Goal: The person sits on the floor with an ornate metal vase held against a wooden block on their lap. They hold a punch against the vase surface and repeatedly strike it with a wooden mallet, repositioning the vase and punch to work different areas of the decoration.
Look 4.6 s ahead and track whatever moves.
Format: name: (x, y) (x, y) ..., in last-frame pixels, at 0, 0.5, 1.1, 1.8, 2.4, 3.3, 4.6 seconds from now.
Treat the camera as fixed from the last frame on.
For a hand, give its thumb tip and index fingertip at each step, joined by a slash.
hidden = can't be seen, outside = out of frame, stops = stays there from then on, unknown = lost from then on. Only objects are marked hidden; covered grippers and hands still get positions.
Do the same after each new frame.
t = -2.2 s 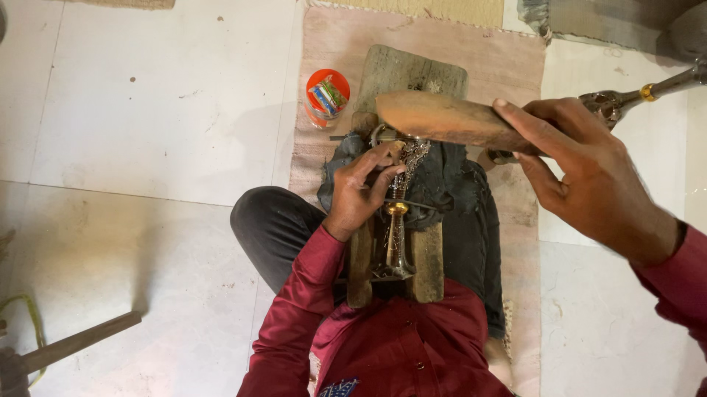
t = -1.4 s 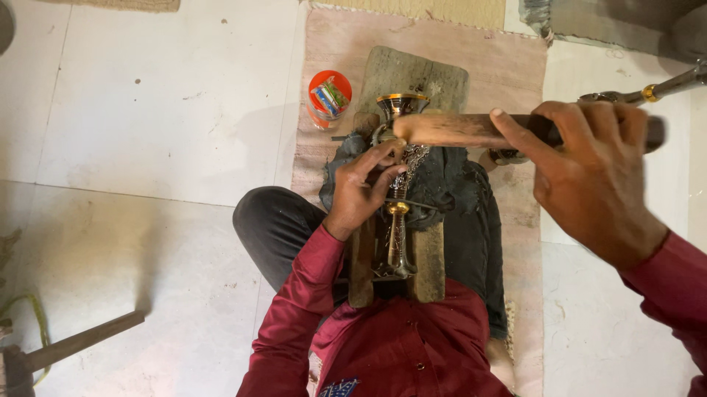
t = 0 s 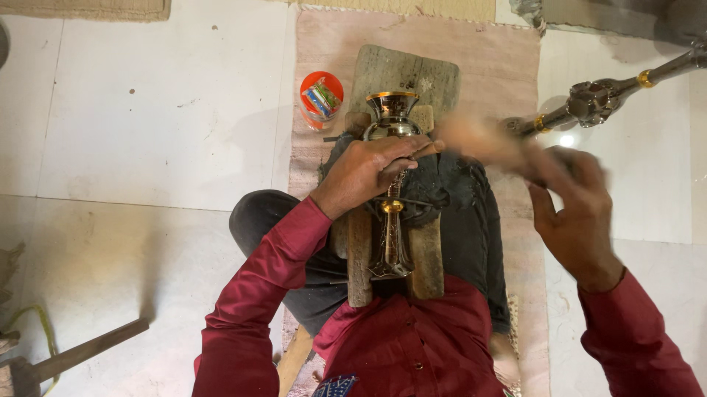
wooden mallet stick: (514, 157) (510, 158) (512, 160) (490, 163) (500, 120) (498, 140) (498, 138)
small engraving punch: (424, 151) (422, 152) (425, 153) (396, 141) (400, 151) stops
left hand: (409, 168)/(427, 137) (413, 167)/(431, 137) (413, 166)/(431, 139) (394, 152)/(397, 124) (398, 161)/(398, 145) (400, 161)/(405, 144) (403, 162)/(409, 145)
right hand: (527, 181)/(535, 143) (525, 185)/(533, 146) (530, 189)/(541, 152) (514, 191)/(504, 153) (530, 156)/(527, 114) (533, 160)/(515, 128) (525, 158)/(518, 123)

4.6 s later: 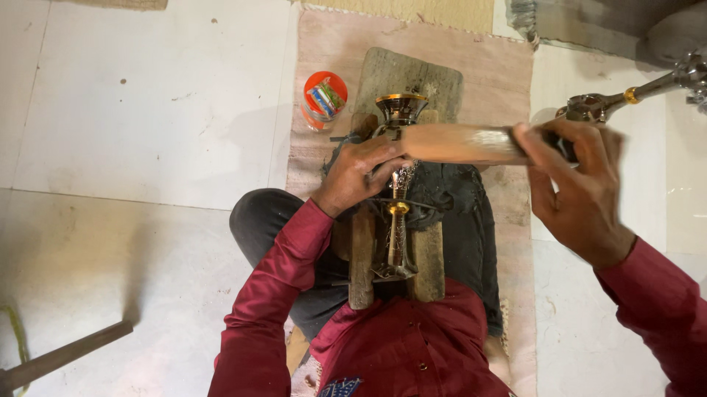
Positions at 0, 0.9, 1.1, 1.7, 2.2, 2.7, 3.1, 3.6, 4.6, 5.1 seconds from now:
wooden mallet stick: (503, 146) (471, 162) (473, 159) (494, 110) (470, 95) (444, 102) (442, 101) (439, 88) (425, 71) (418, 85)
small engraving punch: (400, 156) (365, 151) (375, 153) (376, 159) (376, 163) (376, 162) (378, 159) (381, 157) (375, 161) (375, 160)
left hand: (406, 165)/(412, 149) (374, 157)/(356, 126) (385, 163)/(369, 134) (389, 162)/(369, 139) (392, 162)/(374, 147) (390, 162)/(373, 143) (392, 162)/(374, 142) (393, 162)/(378, 138) (390, 164)/(366, 136) (391, 163)/(368, 135)
right hand: (527, 165)/(524, 131) (495, 193)/(489, 154) (500, 187)/(492, 151) (524, 119)/(481, 100) (501, 108)/(442, 92) (491, 116)/(432, 87) (482, 115)/(428, 81) (496, 109)/(441, 82) (476, 100)/(431, 57) (475, 95)/(417, 75)

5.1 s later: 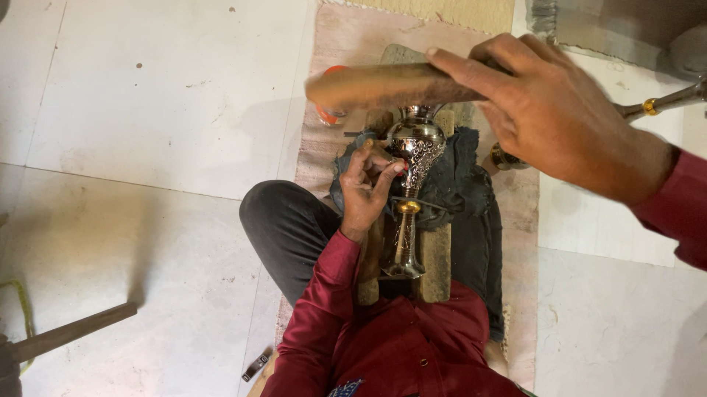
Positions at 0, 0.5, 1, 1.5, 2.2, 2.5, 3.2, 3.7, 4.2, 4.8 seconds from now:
wooden mallet stick: (436, 84) (467, 81) (442, 87) (433, 82) (478, 145) (465, 174) (476, 153) (519, 146) (519, 148) (528, 148)
small engraving punch: (386, 158) (386, 159) (384, 157) (385, 159) (403, 156) (446, 162) (415, 162) (419, 161) (423, 159) (425, 158)
left hand: (402, 161)/(381, 132) (402, 158)/(384, 136) (402, 159)/(385, 136) (401, 159)/(383, 129) (414, 164)/(410, 154) (424, 178)/(450, 150) (410, 174)/(417, 146) (407, 175)/(418, 149) (410, 173)/(423, 145) (409, 175)/(425, 144)
right hand: (493, 97)/(436, 73) (496, 99)/(436, 70) (480, 108)/(431, 69) (487, 103)/(434, 74) (487, 188)/(494, 144) (475, 208)/(487, 170) (502, 182)/(493, 149) (536, 176)/(542, 134) (535, 178)/(529, 145) (533, 185)/(544, 140)

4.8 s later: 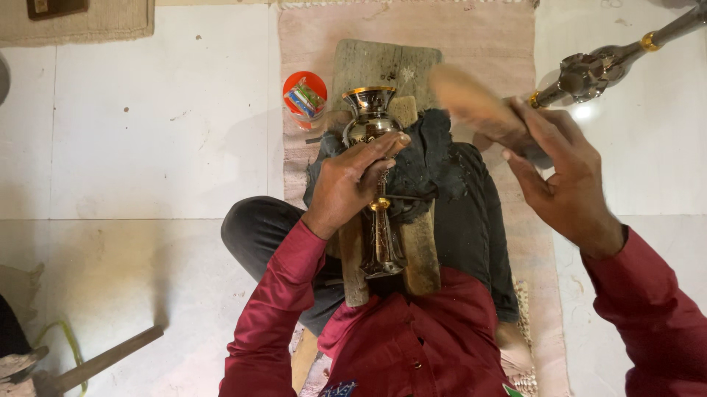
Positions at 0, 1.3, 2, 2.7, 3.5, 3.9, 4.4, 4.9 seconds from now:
wooden mallet stick: (497, 119) (440, 162) (389, 228) (381, 240) (445, 196) (477, 161) (454, 137) (451, 149)
small engraving punch: (397, 148) (311, 190) (333, 204) (337, 205) (344, 163) (359, 142) (363, 156) (415, 150)
left hand: (386, 167)/(392, 134) (330, 195)/(302, 173) (361, 215)/(337, 196) (362, 220)/(343, 201) (358, 170)/(344, 152) (372, 151)/(363, 134) (374, 158)/(358, 159) (390, 161)/(422, 136)
right hand: (512, 156)/(509, 108) (456, 204)/(463, 164) (391, 266)/(408, 242) (390, 274)/(409, 248) (433, 231)/(440, 212) (469, 211)/(486, 166) (492, 164)/(483, 126) (470, 183)/(471, 146)

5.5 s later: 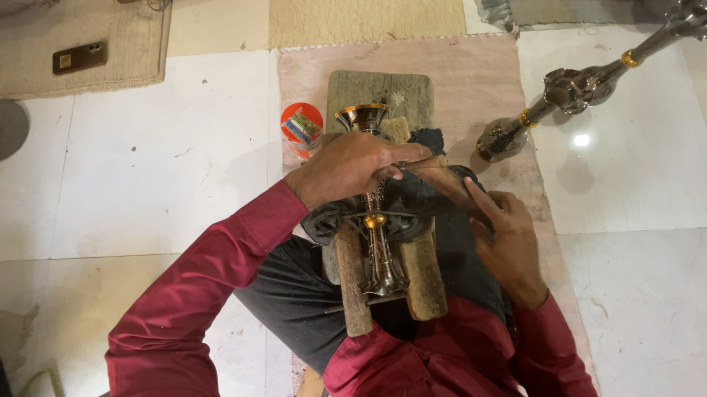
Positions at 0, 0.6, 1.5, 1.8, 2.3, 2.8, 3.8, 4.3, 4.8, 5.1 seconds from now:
wooden mallet stick: (458, 192) (488, 185) (530, 177) (487, 190) (499, 190) (509, 191) (483, 190) (485, 190) (446, 170) (456, 141)
small engraving punch: (422, 164) (420, 165) (423, 164) (419, 166) (422, 165) (424, 166) (422, 168) (425, 168) (370, 167) (372, 165)
left hand: (396, 172)/(429, 150) (391, 171)/(427, 156) (388, 171)/(431, 154) (388, 171)/(430, 155) (388, 169)/(430, 153) (393, 170)/(434, 154) (390, 172)/(433, 155) (388, 172)/(431, 156) (371, 176)/(367, 156) (373, 174)/(365, 161)
right hand: (474, 224)/(469, 182) (498, 220)/(507, 183) (501, 218)/(533, 182) (499, 224)/(510, 190) (498, 218)/(516, 184) (493, 221)/(515, 190) (489, 229)/(501, 194) (489, 227)/(502, 192) (474, 200)/(466, 166) (502, 163)/(478, 135)

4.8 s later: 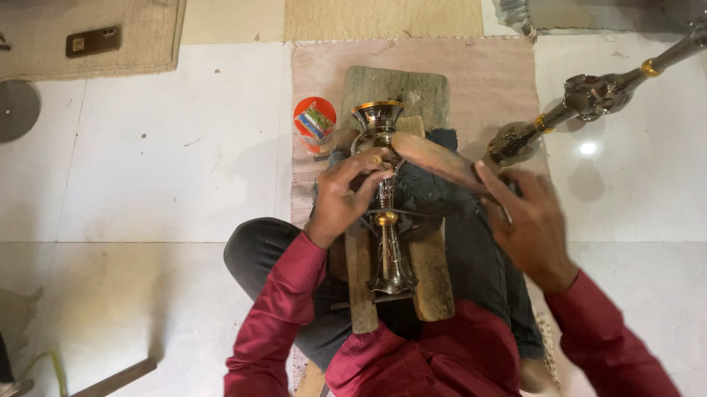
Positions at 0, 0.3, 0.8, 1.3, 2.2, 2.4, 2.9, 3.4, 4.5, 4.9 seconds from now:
wooden mallet stick: (458, 171) (471, 142) (488, 143) (475, 137) (487, 138) (486, 136) (478, 94) (388, 133) (431, 122) (422, 134)
small engraving punch: (382, 164) (384, 162) (388, 163) (391, 163) (369, 156) (362, 171) (363, 176) (364, 181) hidden hidden
left hand: (383, 174)/(380, 153) (384, 172)/(378, 158) (388, 175)/(386, 160) (388, 174)/(385, 152) (376, 165)/(367, 152) (376, 174)/(357, 161) (376, 178)/(350, 168) (377, 179)/(357, 168) (378, 181)/(365, 172) (379, 179)/(368, 171)
right hand: (485, 203)/(479, 169) (517, 167)/(494, 137) (537, 152)/(486, 134) (524, 167)/(500, 122) (539, 161)/(508, 130) (532, 152)/(485, 127) (485, 107)/(437, 88) (435, 144)/(361, 133) (436, 142)/(384, 124) (446, 150)/(393, 131)

